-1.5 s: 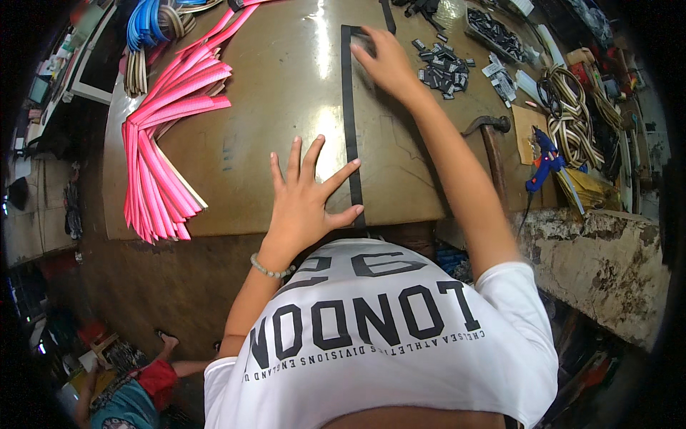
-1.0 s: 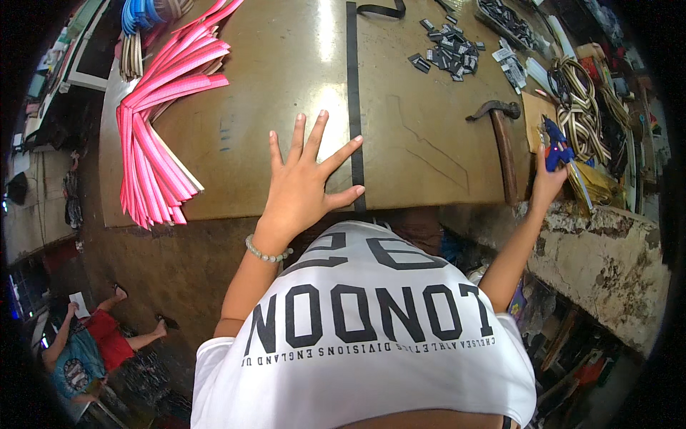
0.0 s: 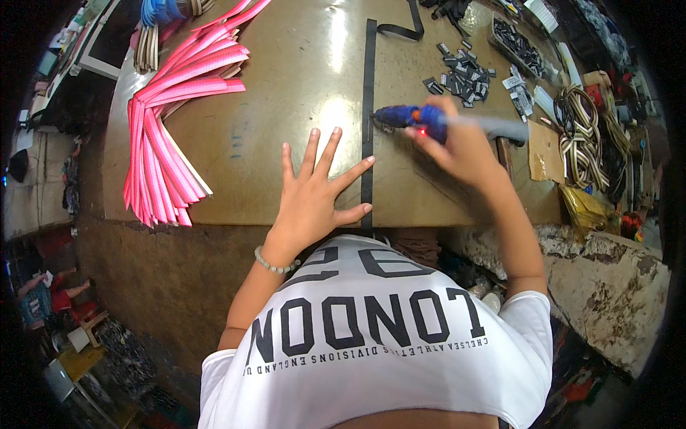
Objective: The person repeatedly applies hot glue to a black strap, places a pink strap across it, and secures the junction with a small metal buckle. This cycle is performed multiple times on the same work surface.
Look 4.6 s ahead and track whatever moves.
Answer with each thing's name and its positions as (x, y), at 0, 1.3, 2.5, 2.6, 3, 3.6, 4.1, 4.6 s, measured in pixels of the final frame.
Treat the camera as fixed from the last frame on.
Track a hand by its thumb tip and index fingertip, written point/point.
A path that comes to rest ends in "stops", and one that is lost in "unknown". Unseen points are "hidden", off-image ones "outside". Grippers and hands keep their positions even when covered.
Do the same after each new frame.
blue hot glue gun: (418, 118) (552, 160) (552, 160) (552, 160) (546, 137) (424, 129) (550, 143) (553, 166)
pink V-shaped strap: hidden (374, 103) (368, 135) stops
left hand: (366, 208)/(371, 161) (305, 107)/(307, 88) (354, 144)/(362, 134) (354, 146)/(362, 135) (354, 143)/(355, 132) stops
right hand: (414, 136)/(423, 106) (420, 100)/(432, 58) (416, 148)/(414, 138) (489, 152)/(493, 158) (531, 133)/(536, 137) (412, 139)/(436, 125) (538, 140)/(537, 149) (454, 99)/(454, 89)

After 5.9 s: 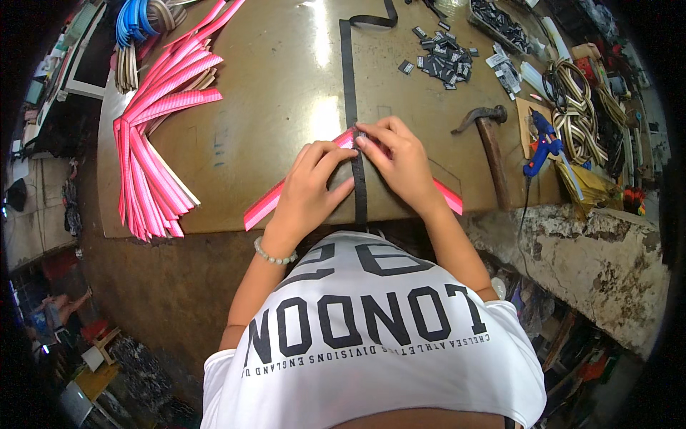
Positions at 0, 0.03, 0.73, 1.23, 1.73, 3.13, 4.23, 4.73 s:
black strap: (353, 125) (353, 125) (355, 132) (353, 118) (349, 116) (355, 79) (366, 117) (354, 136)
pink V-shaped strap: (354, 136) (354, 137) (351, 141) (356, 140) (354, 138) (345, 104) (359, 146) (351, 143)
left hand: (348, 178)/(349, 157) (349, 176)/(349, 157) (351, 145)/(338, 141) (353, 147)/(351, 130) (347, 145)/(343, 130) (335, 133)/(342, 139) (350, 149)/(343, 142) (341, 140)/(336, 134)
right hand: (363, 142)/(363, 126) (363, 141)/(363, 125) (373, 138)/(358, 118) (356, 89)/(357, 85) (484, 139)/(495, 134) (416, 127)/(387, 129) (366, 119)/(346, 77) (370, 161)/(351, 145)

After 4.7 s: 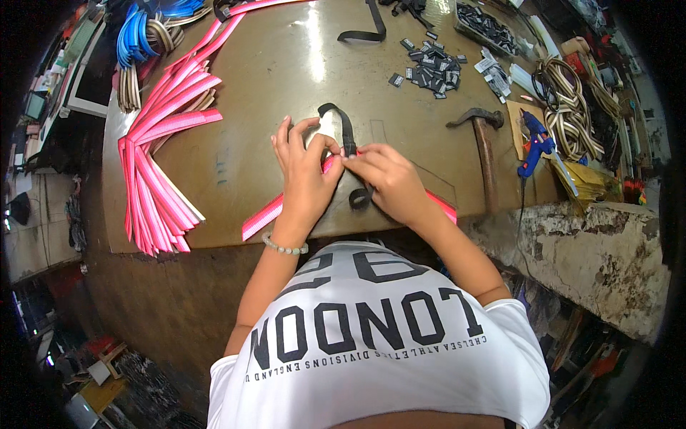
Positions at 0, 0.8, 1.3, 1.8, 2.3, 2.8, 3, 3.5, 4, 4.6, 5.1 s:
blue hot glue gun: (538, 142) (540, 137) (402, 131) (398, 173) (540, 148) stops
pink V-shaped strap: (347, 157) (348, 151) (348, 152) (348, 152) (349, 153) (348, 150) (350, 144) stops
white printed label: hidden hidden hidden hidden hidden (493, 77) (496, 79) (363, 163) (359, 171) (350, 197) (332, 238)
left hand: (337, 155)/(332, 149) (335, 159)/(337, 146) (333, 169)/(332, 162) (333, 170)/(332, 162) (333, 170)/(333, 161) (333, 169)/(334, 158) (336, 162)/(337, 151) (366, 158)/(365, 143) (344, 169)/(343, 155) (289, 141)/(299, 151) (193, 145)/(201, 151)
right hand: (366, 173)/(346, 158) (536, 138)/(542, 147) (397, 142)/(413, 117) (396, 184)/(408, 158) (530, 156)/(535, 170) (488, 87)/(495, 87) (495, 81)/(498, 81) (376, 156)/(362, 146) (371, 172)/(359, 159) (370, 215)/(364, 202) (363, 237)/(354, 232)

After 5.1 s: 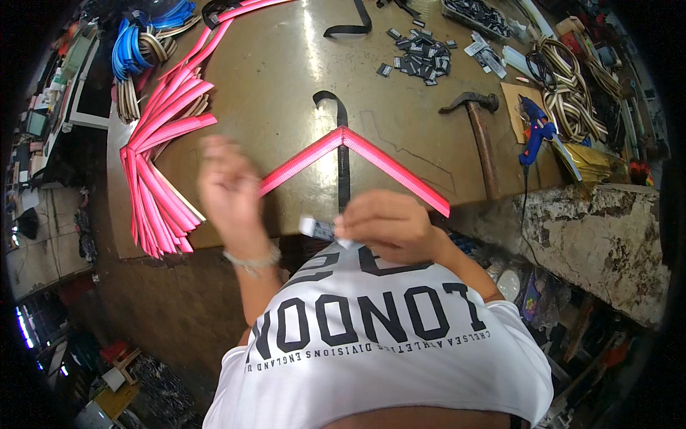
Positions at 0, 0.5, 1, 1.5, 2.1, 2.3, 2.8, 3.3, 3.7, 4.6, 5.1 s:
claw hammer with wooden handle: (482, 139) (482, 139) (482, 139) (482, 139) (482, 139) (482, 139) (482, 139) (482, 139) (482, 139) (371, 131) (434, 137)
black strap: (343, 153) (343, 153) (343, 153) (343, 153) (343, 153) (343, 153) (343, 153) (352, 129) (352, 128) (342, 112) (337, 104)
white printed label: (325, 231) (350, 167) (357, 169) (357, 174) (338, 141) (338, 139) (337, 136) (331, 140) (333, 142) (331, 140) (329, 137)
left hand: (188, 149)/(196, 154) (337, 170)/(344, 157) (343, 175)/(343, 167) (349, 174)/(346, 170) (332, 143)/(323, 146) (331, 143)/(323, 144) (335, 141)/(327, 138) (336, 143)/(331, 137) (341, 142)/(334, 132) (306, 138)/(307, 119) (324, 155)/(310, 139)
right hand: (357, 229)/(346, 224) (358, 175)/(358, 162) (363, 178)/(359, 162) (367, 176)/(361, 170) (342, 137)/(351, 140) (344, 135)/(353, 139) (364, 171)/(379, 161) (354, 120)/(352, 112) (353, 117)/(349, 111) (367, 144)/(375, 141) (425, 133)/(428, 134)

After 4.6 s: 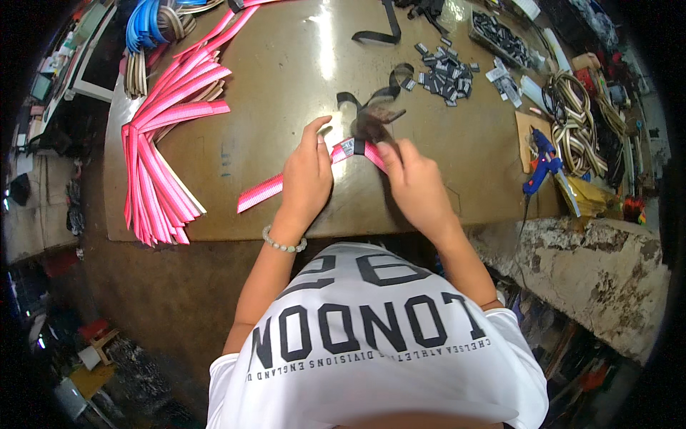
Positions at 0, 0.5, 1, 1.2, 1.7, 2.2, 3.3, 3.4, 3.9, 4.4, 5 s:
blue hot glue gun: (546, 161) (546, 161) (546, 161) (546, 161) (546, 161) (546, 161) (551, 151) (548, 133) (399, 141) (399, 125) (536, 150)
claw hammer with wooden handle: (390, 145) (450, 158) (503, 168) (502, 170) (482, 166) (493, 165) stops
black strap: (361, 120) (359, 111) outside outside outside stops
black strap: (393, 25) (393, 25) (393, 25) (393, 25) (378, 43) (363, 120) (346, 136) (346, 135) (347, 133) stops
pink V-shaped strap: (359, 147) (357, 141) outside outside outside stops
white printed label: (348, 147) (347, 144) outside outside outside hidden hidden hidden hidden hidden hidden
left hand: (322, 141)/(324, 122) (338, 161)/(326, 143) outside outside (374, 59)/(355, 66) (342, 208)/(333, 210) (349, 203)/(347, 176) (349, 204)/(347, 176) (350, 204)/(349, 176) (350, 202)/(347, 174) (143, 126)/(130, 126)
right hand: (384, 156)/(391, 153) (441, 153)/(441, 153) (508, 157)/(501, 170) (506, 157)/(503, 165) (465, 146)/(476, 138) (373, 52)/(362, 51) (537, 142)/(548, 152) (531, 132)/(536, 134) (391, 156)/(411, 134) (408, 136)/(418, 110) (530, 173)/(525, 185)

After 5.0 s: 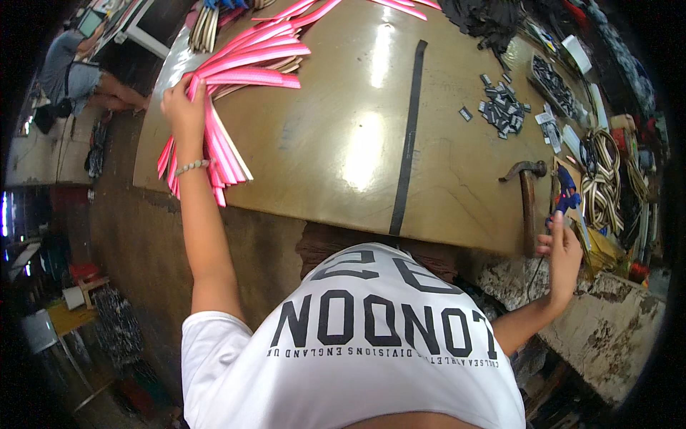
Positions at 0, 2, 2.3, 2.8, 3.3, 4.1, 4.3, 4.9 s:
blue hot glue gun: (566, 194) (567, 193) (570, 193) (556, 160) (457, 136) (580, 191) (574, 209) (577, 213)
pink V-shaped strap: (195, 79) (410, 148) stops
left hand: (201, 81)/(186, 78) (399, 159)/(409, 153) (399, 160)/(409, 151) (399, 154)/(396, 147) (397, 152)/(394, 145) (394, 152)/(392, 147) (395, 151)/(392, 145) (397, 145)/(396, 135)
right hand: (558, 214)/(549, 225) (541, 186)/(546, 203) (565, 188)/(573, 192) (549, 171)/(560, 160) (453, 147)/(470, 132) (576, 186)/(574, 197) (565, 215)/(566, 229) (460, 128)/(465, 133)

